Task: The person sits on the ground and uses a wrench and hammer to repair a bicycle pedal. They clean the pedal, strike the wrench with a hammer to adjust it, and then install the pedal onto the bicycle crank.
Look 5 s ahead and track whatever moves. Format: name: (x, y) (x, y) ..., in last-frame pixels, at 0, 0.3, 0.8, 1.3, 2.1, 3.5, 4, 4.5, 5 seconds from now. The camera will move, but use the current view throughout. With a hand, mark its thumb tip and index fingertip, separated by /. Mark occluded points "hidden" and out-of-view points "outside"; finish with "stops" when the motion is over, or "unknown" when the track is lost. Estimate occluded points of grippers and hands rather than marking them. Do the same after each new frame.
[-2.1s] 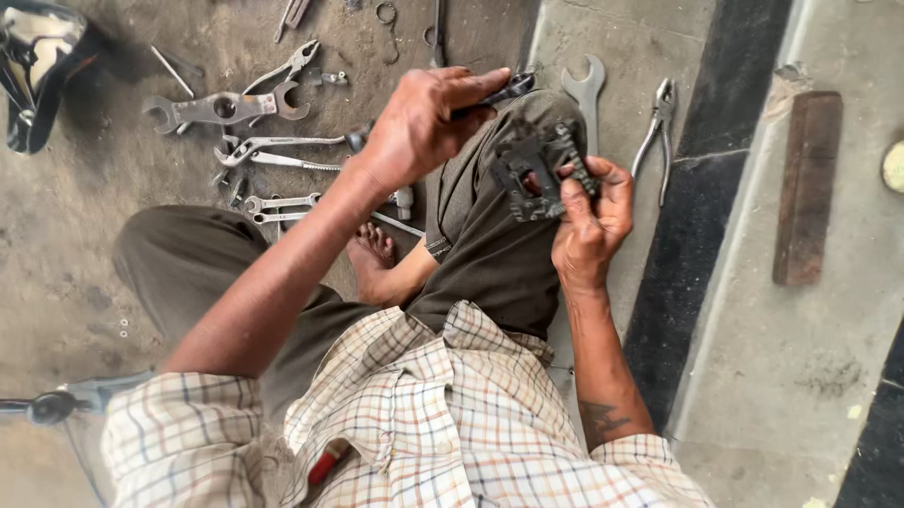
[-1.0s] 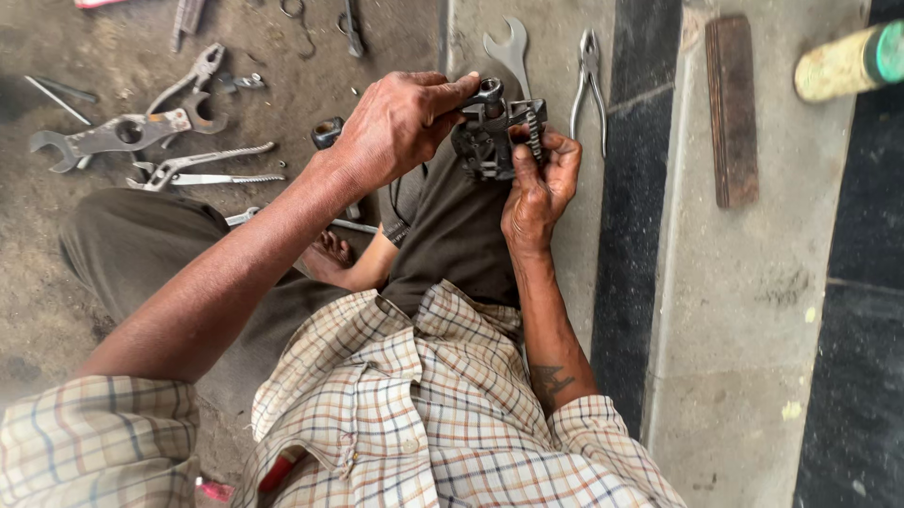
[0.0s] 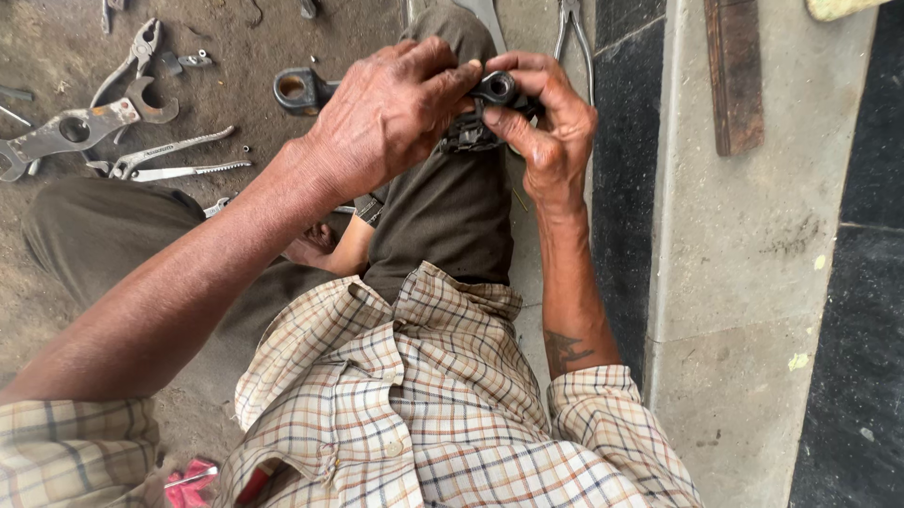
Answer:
black bicycle pedal: (476, 127) (475, 138) (489, 132) (483, 132) (489, 141) (479, 155) (486, 147) (494, 144) (493, 147)
black bicycle crank arm: (395, 89) (397, 103) (414, 87) (411, 80) (421, 88) (416, 114) (414, 119) (423, 115) (423, 118)
left hand: (461, 109)/(477, 59) (461, 119)/(477, 75) (475, 108)/(500, 66) (469, 101)/(497, 64) (473, 111)/(509, 73) (469, 142)/(491, 114) (469, 133)/(485, 101) (483, 133)/(499, 95) (484, 137)/(501, 98)
right hand: (486, 110)/(494, 83) (489, 125)/(492, 96) (495, 120)/(498, 89) (489, 115)/(503, 88) (493, 122)/(501, 98) (487, 147)/(502, 129) (487, 135)/(507, 118) (501, 133)/(519, 119) (503, 138)/(516, 123)

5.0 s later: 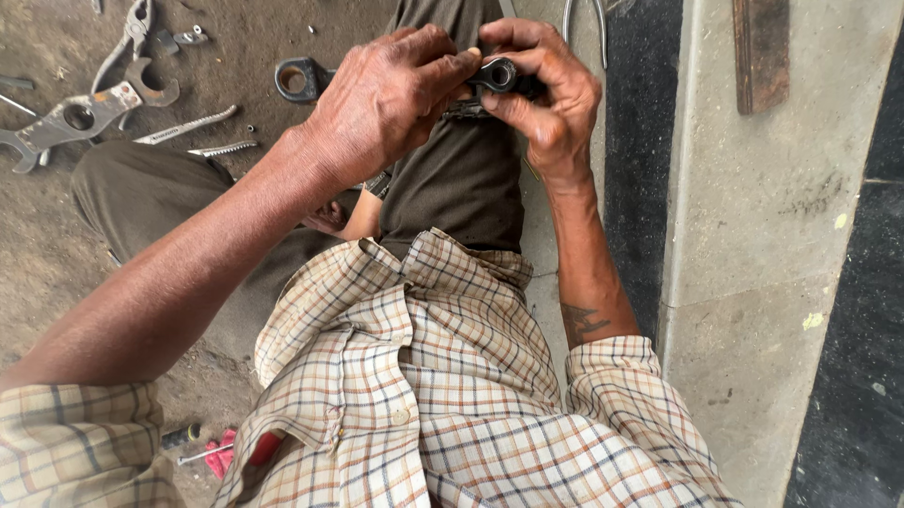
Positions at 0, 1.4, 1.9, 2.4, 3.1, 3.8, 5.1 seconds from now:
black bicycle pedal: (473, 106) (488, 106) (505, 78) (484, 78) (28, 11) outside outside
black bicycle crank arm: (395, 78) (410, 97) (290, 156) (223, 188) (105, 220) outside outside
left hand: (463, 95)/(478, 51) (470, 92)/(475, 45) (420, 123)/(448, 113) (236, 116)/(213, 104) (115, 117)/(132, 131) outside outside
right hand: (484, 96)/(496, 78) (481, 76)/(498, 71) (521, 47)/(532, 28) (479, 79)/(494, 55) outside outside outside

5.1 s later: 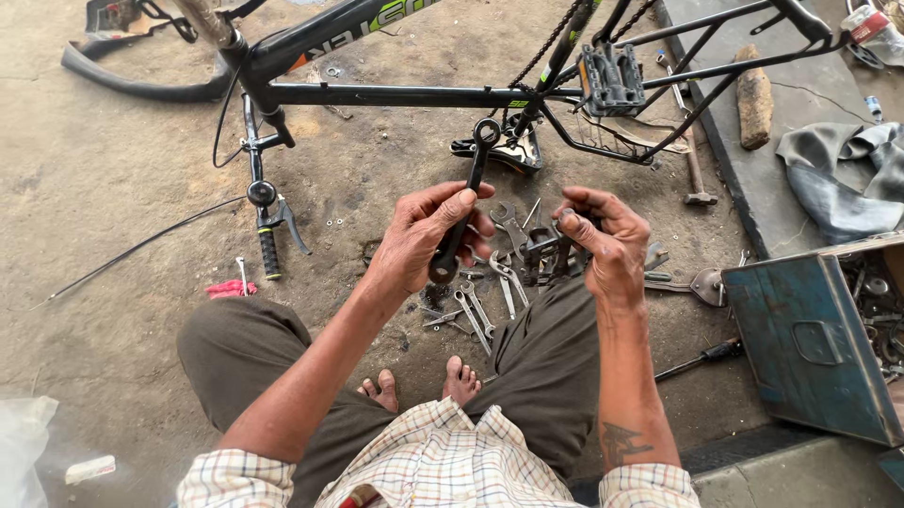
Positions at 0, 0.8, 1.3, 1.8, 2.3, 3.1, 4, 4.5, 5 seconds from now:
black bicycle pedal: (554, 251) (545, 255) (489, 287) (466, 315) stops
black bicycle crank arm: (465, 200) (447, 198) (426, 206) (419, 208) (405, 205) (430, 209) (413, 247) (368, 220) (336, 191)
left hand: (467, 192)/(488, 191) (434, 187)/(456, 175) (409, 185)/(438, 181) (402, 190)/(434, 183) (391, 187)/(412, 181) (401, 235)/(408, 228) (397, 249)/(408, 227) (377, 220)/(377, 230) (347, 189)/(349, 200)
right hand: (567, 215)/(572, 193) (580, 213)/(572, 205) (495, 249)/(494, 247) (447, 288)/(452, 283) (442, 270)/(439, 264) (445, 250)/(439, 241) (450, 259)/(440, 248) (636, 214)/(597, 201) (653, 287)/(663, 287)

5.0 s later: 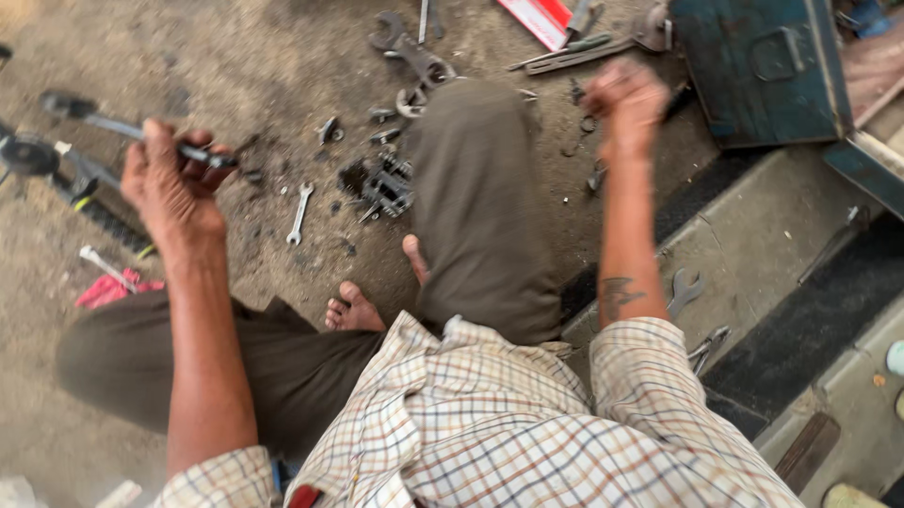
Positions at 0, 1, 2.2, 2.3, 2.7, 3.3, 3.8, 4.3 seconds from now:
black bicycle crank arm: (138, 133) (219, 53) (286, 51) (291, 51) (313, 54) (324, 70) (329, 77) (312, 40)
thin dark metal punch: hidden hidden outside outside (327, 10) (310, 17) hidden hidden
left hand: (150, 122)/(168, 134) (223, 51)/(238, 57) (299, 57)/(293, 61) (300, 52)/(293, 52) (314, 52)/(302, 46) outside (320, 4)/(323, 0) (296, 28)/(290, 29)
right hand: (595, 77)/(606, 71) (440, 89)/(439, 76) (304, 17)/outside (305, 20)/outside (305, 14)/(312, 18) (306, 13)/(289, 9) (334, 120)/(341, 91) (346, 33)/(340, 16)

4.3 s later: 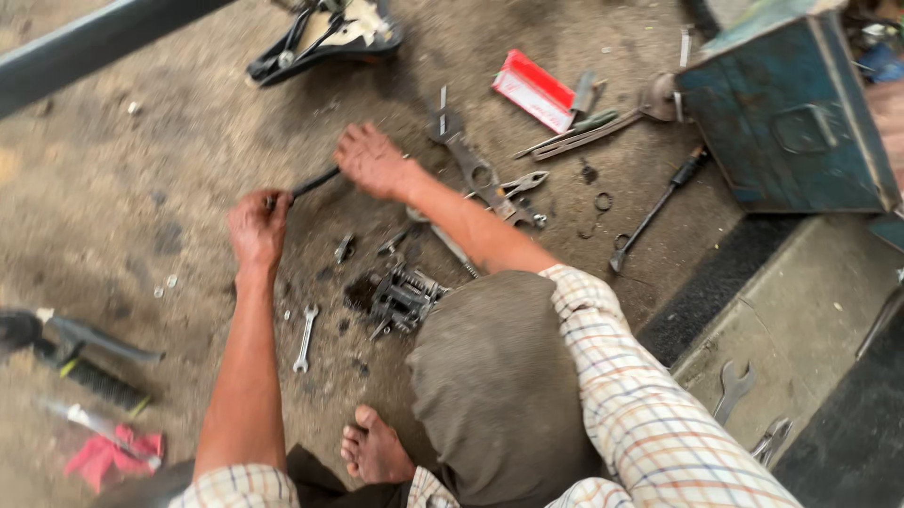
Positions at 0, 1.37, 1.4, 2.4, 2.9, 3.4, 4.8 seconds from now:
black bicycle crank arm: (311, 185) (322, 181) (321, 181) (291, 179) (309, 157) (327, 133) (567, 17)
silver ball-peen hammer: hidden hidden hidden (398, 154) (398, 131) stops
left hand: (293, 178)/(287, 178) (295, 186)/(288, 172) (295, 185)/(288, 172) (265, 191)/(262, 182) (283, 166)/(278, 165) (305, 144)/(302, 152) (542, 24)/(535, 17)
right hand: (347, 171)/(339, 154) (543, 306)/(533, 285) (543, 292)/(533, 271) (397, 196)/(394, 149) (486, 128)/(466, 110) outside outside

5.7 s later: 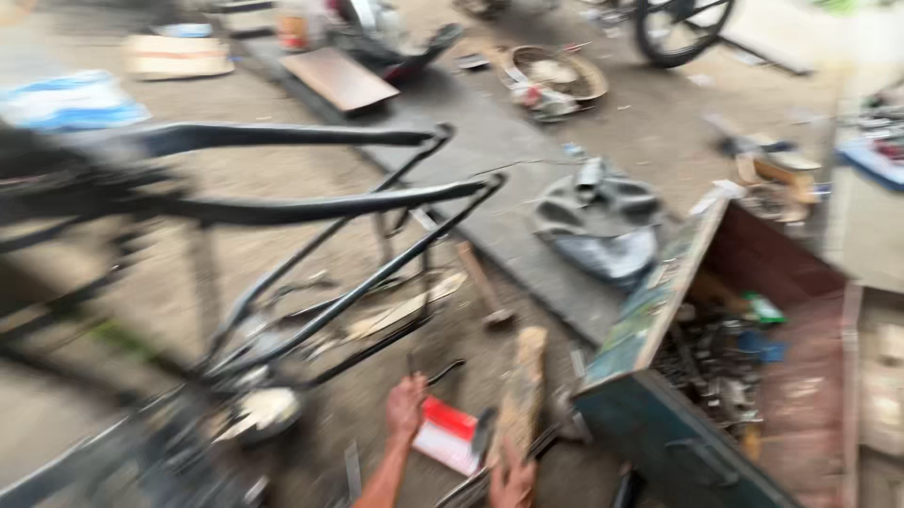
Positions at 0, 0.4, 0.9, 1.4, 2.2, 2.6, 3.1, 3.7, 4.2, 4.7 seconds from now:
black bicycle crank arm: (438, 375) (323, 500) outside outside outside outside outside outside outside outside
rough wooden block: (518, 398) (526, 401) (463, 471) outside outside outside stops
left hand: (422, 367)/(418, 379) outside outside outside outside outside outside outside outside outside
right hand: (498, 461)/(510, 434) (487, 428)/(541, 406) (494, 496)/(471, 437) outside outside outside outside outside outside outside

